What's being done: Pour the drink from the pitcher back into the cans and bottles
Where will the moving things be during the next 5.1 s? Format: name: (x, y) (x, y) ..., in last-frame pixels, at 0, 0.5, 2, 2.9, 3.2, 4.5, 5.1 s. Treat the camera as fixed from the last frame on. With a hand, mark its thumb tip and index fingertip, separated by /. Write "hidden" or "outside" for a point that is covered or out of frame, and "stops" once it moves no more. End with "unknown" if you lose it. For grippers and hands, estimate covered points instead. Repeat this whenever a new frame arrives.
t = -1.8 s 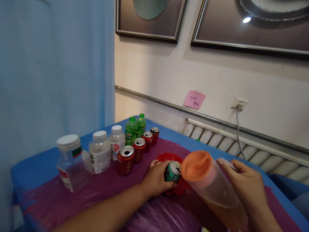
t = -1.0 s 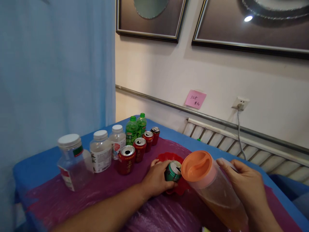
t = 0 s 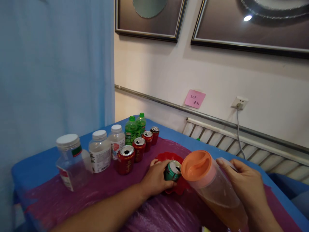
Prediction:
clear pitcher with orange lid: (215, 190) (215, 190) (214, 190) (214, 191) (213, 191) hidden (216, 173)
green can: (172, 171) (172, 172) (172, 172) (172, 171) (172, 172) (171, 168) (171, 164)
left hand: (176, 189)/(175, 164) (176, 189)/(176, 165) (177, 189)/(176, 165) (176, 189)/(176, 165) (176, 189)/(176, 164) (172, 178)/(173, 160) (175, 173)/(171, 155)

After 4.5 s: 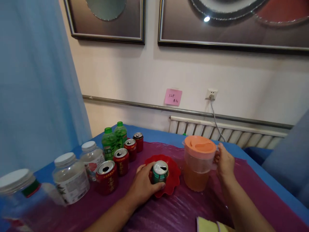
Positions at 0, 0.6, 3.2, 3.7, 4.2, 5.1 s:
green can: (160, 173) (157, 170) (240, 163) stops
red can with gold lettering: (107, 178) (107, 178) (107, 178) (102, 176) (149, 163) (163, 168)
left hand: (161, 185)/(160, 165) (163, 179)/(157, 161) (167, 192)/(171, 183) (163, 191)/(169, 180) (154, 168)/(157, 164) (131, 149)/(131, 144)

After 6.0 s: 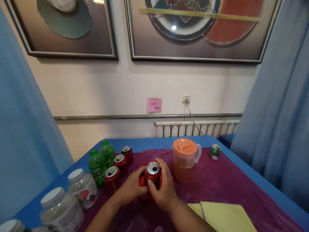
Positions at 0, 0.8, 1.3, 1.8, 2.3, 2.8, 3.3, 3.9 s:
clear pitcher with orange lid: (184, 161) (183, 162) (179, 164) (179, 167) (175, 169) (175, 170) stops
left hand: (153, 189)/(156, 167) (153, 184)/(150, 169) (154, 185)/(149, 169) (154, 188)/(150, 171) (155, 190)/(150, 172) stops
right hand: (152, 182)/(158, 161) (196, 146)/(194, 148) (188, 143)/(195, 152) (181, 143)/(192, 150) (175, 146)/(188, 151) (173, 147)/(186, 151) stops

